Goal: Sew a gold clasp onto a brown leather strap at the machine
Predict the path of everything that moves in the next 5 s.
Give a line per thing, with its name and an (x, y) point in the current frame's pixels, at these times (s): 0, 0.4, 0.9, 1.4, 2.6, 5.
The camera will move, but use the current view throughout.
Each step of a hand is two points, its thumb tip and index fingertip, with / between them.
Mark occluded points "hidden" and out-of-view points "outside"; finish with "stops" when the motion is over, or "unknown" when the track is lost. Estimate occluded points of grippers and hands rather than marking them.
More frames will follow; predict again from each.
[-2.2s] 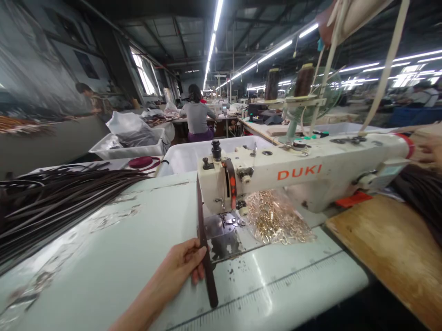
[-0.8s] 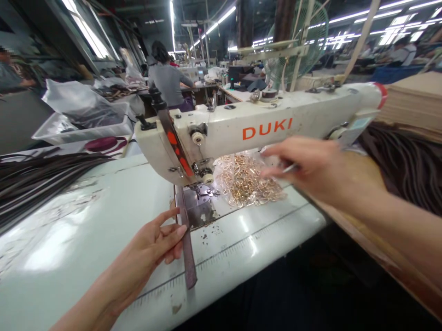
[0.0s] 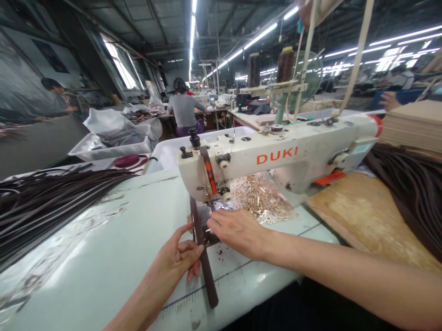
brown leather strap with gold clasp: (203, 250) (219, 242) (217, 233) (216, 230) (215, 228) (205, 194)
metal thread snips: hidden (231, 231) (234, 248) (230, 252) (228, 252) hidden
left hand: (206, 242)/(198, 225) (224, 238)/(215, 222) (218, 241)/(215, 222) (198, 214)/(200, 205) (215, 241)/(214, 219) (193, 174)/(194, 171)
right hand: (218, 228)/(218, 231) (231, 230)/(228, 221) (231, 241)/(219, 237) (230, 239)/(218, 234) (230, 244)/(218, 233) unknown

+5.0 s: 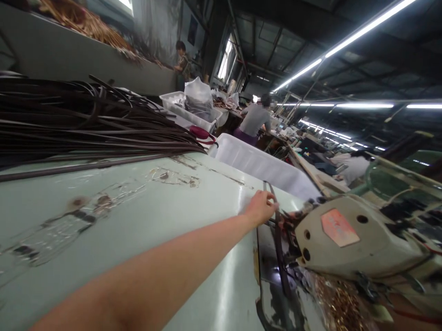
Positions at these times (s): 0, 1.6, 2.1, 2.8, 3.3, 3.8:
brown leather strap with gold clasp: (277, 234) (274, 235) (274, 235) (285, 274) (274, 264) (273, 261)
left hand: (278, 204)/(275, 199) (262, 192)/(258, 187) (260, 225)/(255, 228) (303, 316)/(306, 312) (300, 286)/(297, 284) (302, 275)/(308, 267)

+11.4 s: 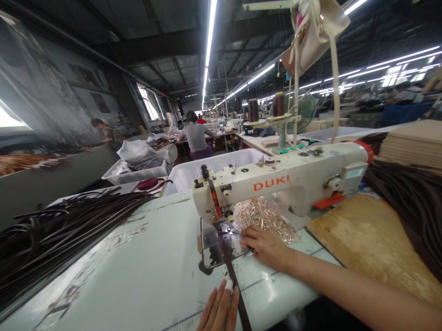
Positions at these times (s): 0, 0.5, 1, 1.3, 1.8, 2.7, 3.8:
brown leather strap with gold clasp: hidden (231, 273) (232, 276) (234, 282) (234, 284) (228, 268) (220, 238)

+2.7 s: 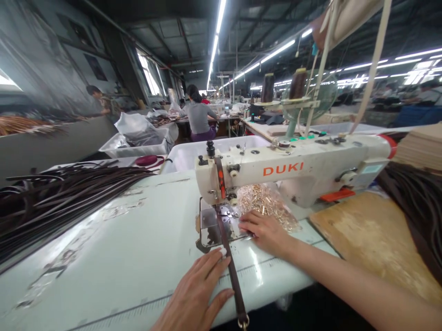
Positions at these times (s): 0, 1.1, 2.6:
brown leather strap with gold clasp: (227, 250) (220, 221) (193, 233)
left hand: (226, 290)/(231, 259) (219, 233)/(225, 233) (170, 246)/(177, 245)
right hand: (248, 232)/(240, 229) (247, 231)/(239, 228) (221, 255)/(216, 236)

